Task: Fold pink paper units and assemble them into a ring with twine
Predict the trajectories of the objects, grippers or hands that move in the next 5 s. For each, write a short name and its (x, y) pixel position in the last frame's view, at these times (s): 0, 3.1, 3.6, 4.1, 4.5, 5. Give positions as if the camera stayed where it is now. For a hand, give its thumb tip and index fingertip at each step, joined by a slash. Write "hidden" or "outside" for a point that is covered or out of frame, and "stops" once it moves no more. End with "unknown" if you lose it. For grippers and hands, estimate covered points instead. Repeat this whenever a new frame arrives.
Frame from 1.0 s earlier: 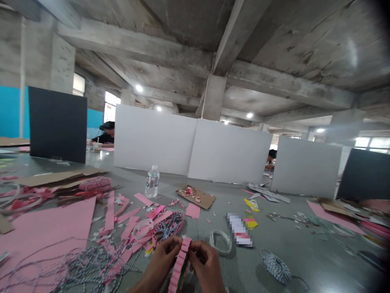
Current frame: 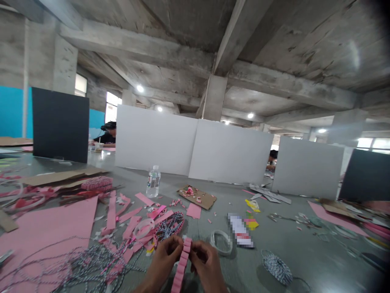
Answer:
pink folded paper ring: (182, 265) hidden (189, 253) (194, 254) (197, 255) (197, 255)

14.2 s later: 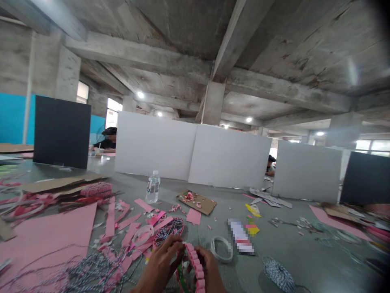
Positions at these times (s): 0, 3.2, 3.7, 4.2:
pink folded paper ring: (196, 265) (186, 268) (186, 268) (183, 267)
left hand: (176, 256)/(186, 250) (191, 251)/(192, 258) (188, 247)/(188, 256) (188, 248)/(189, 255)
right hand: (187, 263)/(186, 260) (194, 252)/(190, 249) unknown

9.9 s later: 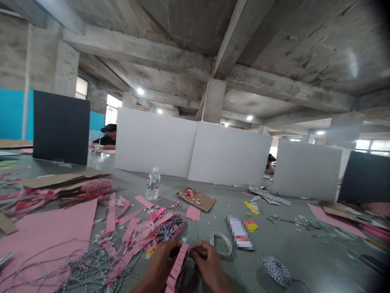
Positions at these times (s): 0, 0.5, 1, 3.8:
pink folded paper ring: (177, 268) (178, 268) (178, 267) (166, 259)
right hand: (191, 250)/(189, 254) (188, 248)/(188, 256) (189, 247)/(188, 252) (184, 255)/(172, 252)

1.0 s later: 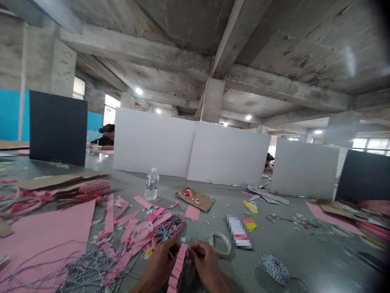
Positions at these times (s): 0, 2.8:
pink folded paper ring: (177, 268) (165, 259)
right hand: (188, 247)/(187, 252) (183, 255)/(171, 252)

